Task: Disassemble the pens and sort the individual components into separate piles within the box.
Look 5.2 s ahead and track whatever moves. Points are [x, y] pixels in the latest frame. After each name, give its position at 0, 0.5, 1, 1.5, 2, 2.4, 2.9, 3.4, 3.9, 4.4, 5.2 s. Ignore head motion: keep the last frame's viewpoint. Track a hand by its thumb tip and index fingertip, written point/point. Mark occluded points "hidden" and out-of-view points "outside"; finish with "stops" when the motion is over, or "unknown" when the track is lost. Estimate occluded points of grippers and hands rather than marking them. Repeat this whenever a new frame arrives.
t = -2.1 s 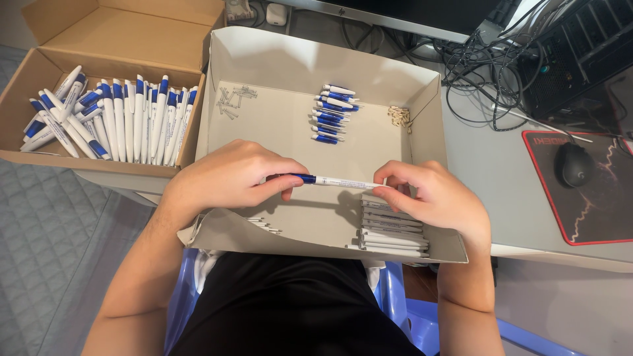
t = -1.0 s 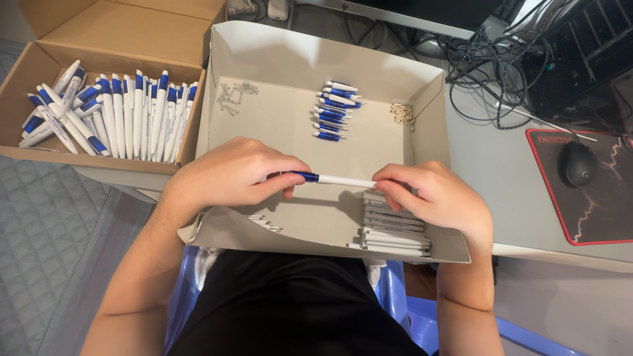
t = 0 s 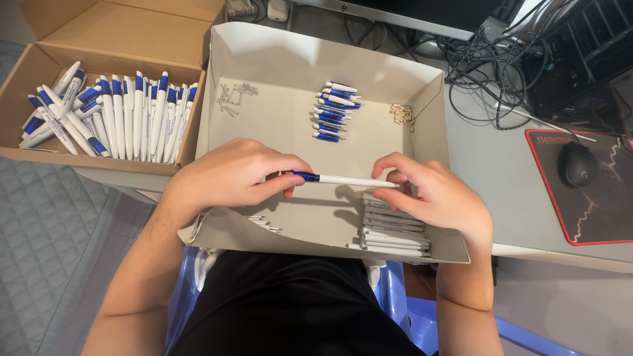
white pen barrel: [358, 181] [360, 179] [361, 177] [364, 172] [365, 175] [366, 175] [369, 170] [371, 163] [412, 136] [414, 150] [400, 163]
blue pen top with white clip: [305, 177] [306, 175] [307, 174] [308, 159] [288, 135] [317, 141] [315, 132] [229, 39] [267, 89] [332, 123] [347, 179]
thin white ink refill: hidden hidden hidden hidden [322, 169] [325, 168] [328, 151] [311, 113] [338, 144] [363, 155] [362, 177]
small metal spring: hidden hidden hidden hidden hidden hidden hidden [340, 140] [363, 162] [383, 172] [375, 183]
left hand: [300, 179]/[303, 186] [296, 176]/[296, 190] [306, 188]/[307, 170] [293, 158]/[296, 173] [297, 169]/[286, 148] [316, 163]/[319, 148] [316, 141]/[312, 131] [271, 83]/[233, 58] [298, 119]/[284, 104] [336, 140]/[336, 126] [335, 159]/[332, 172]
right hand: [384, 190]/[378, 181] [386, 184]/[373, 181] [386, 182]/[373, 179] [388, 179]/[377, 174] [391, 181]/[378, 177] [391, 181]/[379, 179] [388, 181]/[388, 177] [388, 179]/[389, 175] [413, 162]/[409, 174] [397, 181]/[415, 180] [390, 189]/[410, 187]

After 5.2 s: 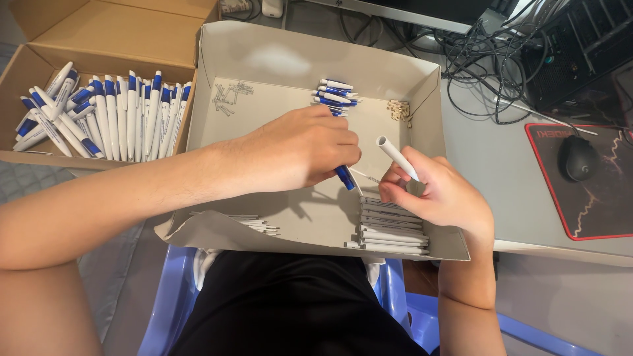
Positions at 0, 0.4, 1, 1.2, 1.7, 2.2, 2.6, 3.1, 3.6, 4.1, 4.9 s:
white pen barrel: [398, 158] [397, 161] [402, 161] [404, 156] [408, 154] [427, 164] [432, 168] [406, 175] [392, 182] [372, 192] [376, 245]
blue pen top with white clip: [344, 176] [344, 175] [279, 189] [274, 199] [266, 205] [262, 215] [267, 201] [345, 190] [360, 204] [246, 89] [268, 78]
thin white ink refill: [359, 173] [360, 175] [277, 202] [269, 212] [258, 219] [249, 228] [237, 236] hidden hidden hidden hidden
left hand: [332, 155]/[329, 168] [332, 166]/[338, 166] [253, 193]/[256, 191] [249, 195]/[248, 200] [238, 199]/[233, 207] [225, 213]/[222, 226] [250, 220]/[239, 212] [329, 197]/[334, 179] [338, 191]/[352, 189] [198, 93]/[216, 100] [269, 90]/[247, 88]
right hand: [388, 185]/[408, 183] [385, 189]/[405, 186] [385, 184]/[403, 186] [391, 180]/[403, 180] [384, 183]/[401, 177] [394, 186]/[412, 185] [392, 190]/[409, 187] [377, 198]/[395, 194] [377, 202]/[398, 198] [390, 186]/[381, 186] [389, 247]/[385, 239]

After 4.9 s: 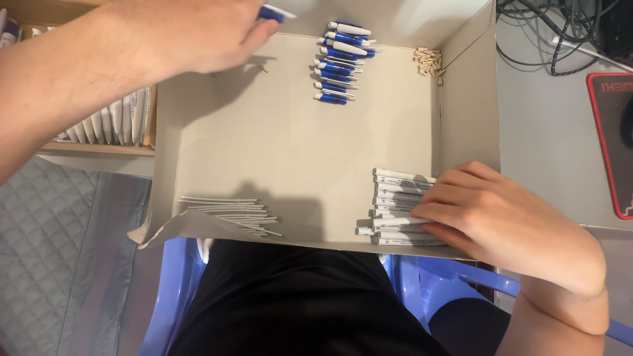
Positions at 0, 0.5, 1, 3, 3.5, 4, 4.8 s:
white pen barrel: [404, 222] [401, 216] [394, 208] [398, 198] stops
blue pen top with white clip: [272, 14] [328, 37] [350, 53] [338, 45] stops
left hand: [274, 31]/[245, 30] [320, 35]/[306, 38] [337, 51]/[328, 40] unknown
right hand: [422, 229]/[417, 219] [419, 231]/[421, 220] [421, 227]/[416, 212] [359, 52]/[372, 56] [363, 50]/[368, 55] [487, 344]/[535, 355] [377, 189]/[358, 182]

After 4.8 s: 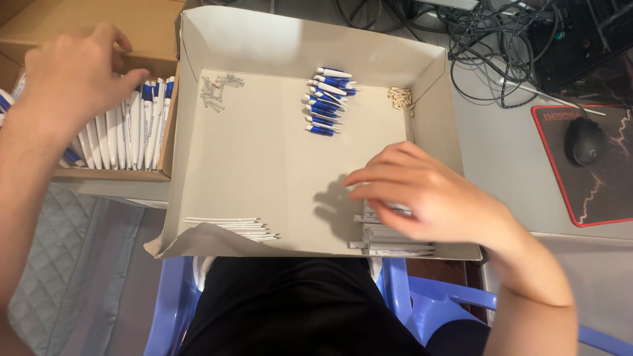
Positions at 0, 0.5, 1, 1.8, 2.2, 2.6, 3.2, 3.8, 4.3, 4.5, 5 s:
white pen barrel: hidden [136, 109] [328, 176] [354, 181] [362, 170] [355, 176] [355, 184] [356, 178] [360, 171] stops
blue pen top with white clip: hidden [120, 60] [266, 155] [303, 183] [310, 172] [307, 177] [310, 188] [306, 179] [311, 171] stops
left hand: [143, 71]/[121, 52] [121, 37]/[120, 27] [240, 157]/[240, 145] [297, 189]/[300, 181] [303, 182]/[310, 174] [302, 187]/[312, 170] [306, 192]/[311, 196] [307, 188]/[314, 184] [302, 174]/[314, 169] [303, 187]/[314, 165] [302, 179]/[313, 177]
right hand: [370, 204]/[354, 199] [383, 181]/[375, 184] [378, 199]/[367, 165] [384, 176]/[371, 183] [386, 174]/[373, 176] [386, 171]/[391, 196] [384, 175]/[400, 196] [388, 174]/[388, 192] [394, 166]/[390, 190] [394, 166]/[394, 193] [390, 172]/[386, 187]

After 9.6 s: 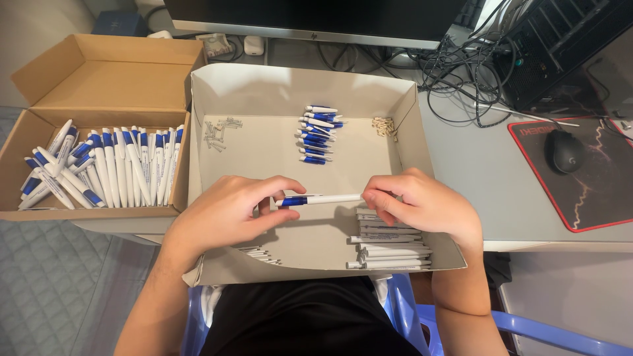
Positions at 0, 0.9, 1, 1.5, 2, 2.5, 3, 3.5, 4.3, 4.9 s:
white pen barrel: [340, 199] [341, 199] [340, 200] [341, 201] [341, 198] [343, 197] [345, 189] [345, 191] [339, 207] [337, 213]
blue pen top with white clip: [293, 201] [293, 202] [292, 203] [295, 205] [292, 199] [294, 200] [285, 185] [270, 182] [283, 177] [357, 98]
left hand: [291, 214]/[298, 198] [289, 214]/[294, 199] [289, 212]/[294, 200] [287, 206]/[285, 218] [288, 206]/[296, 203] [287, 203]/[289, 213] [279, 194]/[296, 184] [268, 186]/[277, 183] [276, 180]/[292, 183] [349, 98]/[343, 93]
right hand: [371, 192]/[370, 212] [371, 193]/[370, 212] [370, 194]/[369, 211] [368, 199]/[366, 208] [370, 192]/[369, 211] [368, 199]/[366, 204] [371, 194]/[364, 202] [372, 193]/[364, 203] [367, 206]/[364, 215] [362, 212]/[368, 221]

